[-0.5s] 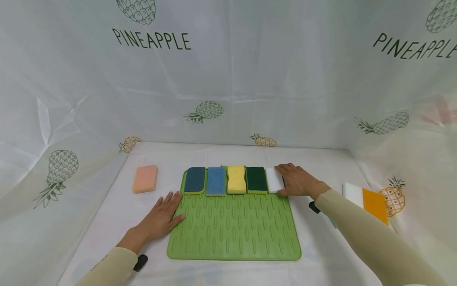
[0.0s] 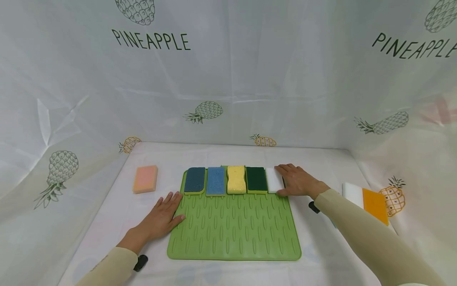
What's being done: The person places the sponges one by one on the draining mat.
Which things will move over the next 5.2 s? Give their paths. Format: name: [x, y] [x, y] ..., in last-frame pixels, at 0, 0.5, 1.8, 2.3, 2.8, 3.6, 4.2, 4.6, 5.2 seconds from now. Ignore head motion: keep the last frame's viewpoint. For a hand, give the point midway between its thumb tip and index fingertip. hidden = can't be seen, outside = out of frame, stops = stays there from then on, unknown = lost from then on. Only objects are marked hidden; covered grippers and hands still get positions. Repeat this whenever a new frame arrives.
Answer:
dark blue and teal scouring sponge: [338, 220] [338, 220] [338, 220] [339, 210] [341, 212] [341, 211] [296, 194] [251, 197] [202, 222]
right hand: [278, 181] [279, 181] [321, 182] [348, 211] [350, 212] [348, 215] [302, 198] [254, 199] [202, 224]

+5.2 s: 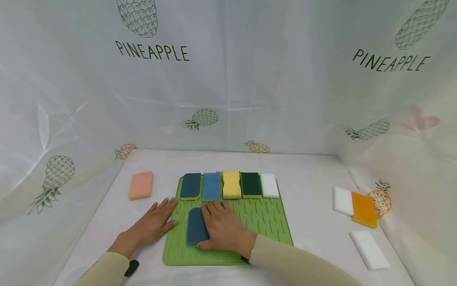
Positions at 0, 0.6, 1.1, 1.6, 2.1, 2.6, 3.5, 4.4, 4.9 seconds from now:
dark blue and teal scouring sponge: [198, 226] [188, 227] stops
right hand: [198, 228] [189, 230] [187, 231] [186, 231] [195, 219] [250, 190] [354, 197] [356, 203] [355, 204]

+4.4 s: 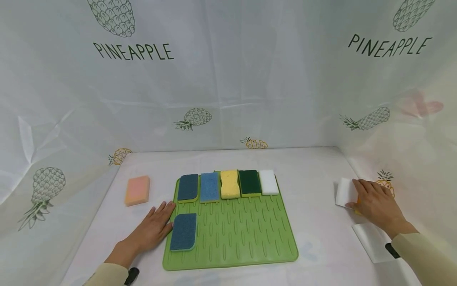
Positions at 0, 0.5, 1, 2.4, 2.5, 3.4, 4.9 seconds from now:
white sponge: [346, 193] [347, 193] [337, 187] [267, 181] [259, 183] [212, 221] [209, 228]
right hand: [358, 197] [357, 197] [345, 190] [272, 183] [263, 186] [212, 223] [207, 231]

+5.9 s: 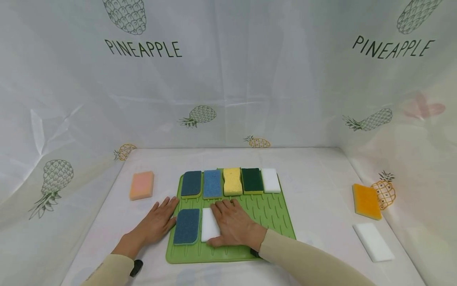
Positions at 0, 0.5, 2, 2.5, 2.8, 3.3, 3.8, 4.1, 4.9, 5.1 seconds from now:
orange sponge: [367, 202] [367, 202] [365, 200] [366, 199] [367, 199] [367, 196] [332, 182] [306, 181] [265, 191] [259, 194]
right hand: [209, 226] [227, 206] [376, 206] [374, 202] [378, 204] [378, 200] [341, 185] [313, 183] [269, 193] [262, 196]

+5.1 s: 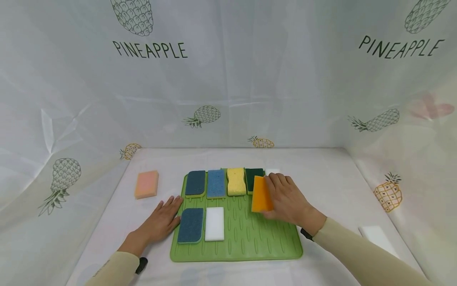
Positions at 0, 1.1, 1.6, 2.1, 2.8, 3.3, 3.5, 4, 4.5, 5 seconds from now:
orange sponge: [262, 195] [239, 221] stops
right hand: [265, 196] [239, 223] [237, 224] [237, 225] [237, 225] [261, 210] [280, 210] [341, 214] [393, 241] [386, 247]

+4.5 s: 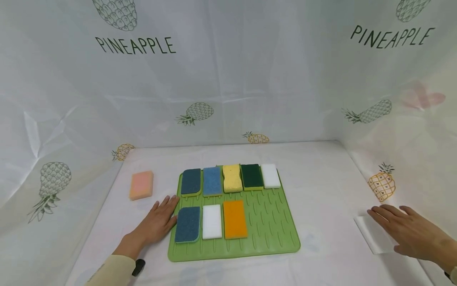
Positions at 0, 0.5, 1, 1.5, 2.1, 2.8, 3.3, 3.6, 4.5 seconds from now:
white sponge: [375, 234] [375, 235] [362, 219] [331, 200] [286, 200] [263, 210] [257, 213] stops
right hand: [387, 231] [381, 237] [373, 225] [341, 205] [293, 202] [267, 212] [261, 216] [260, 216] [277, 198]

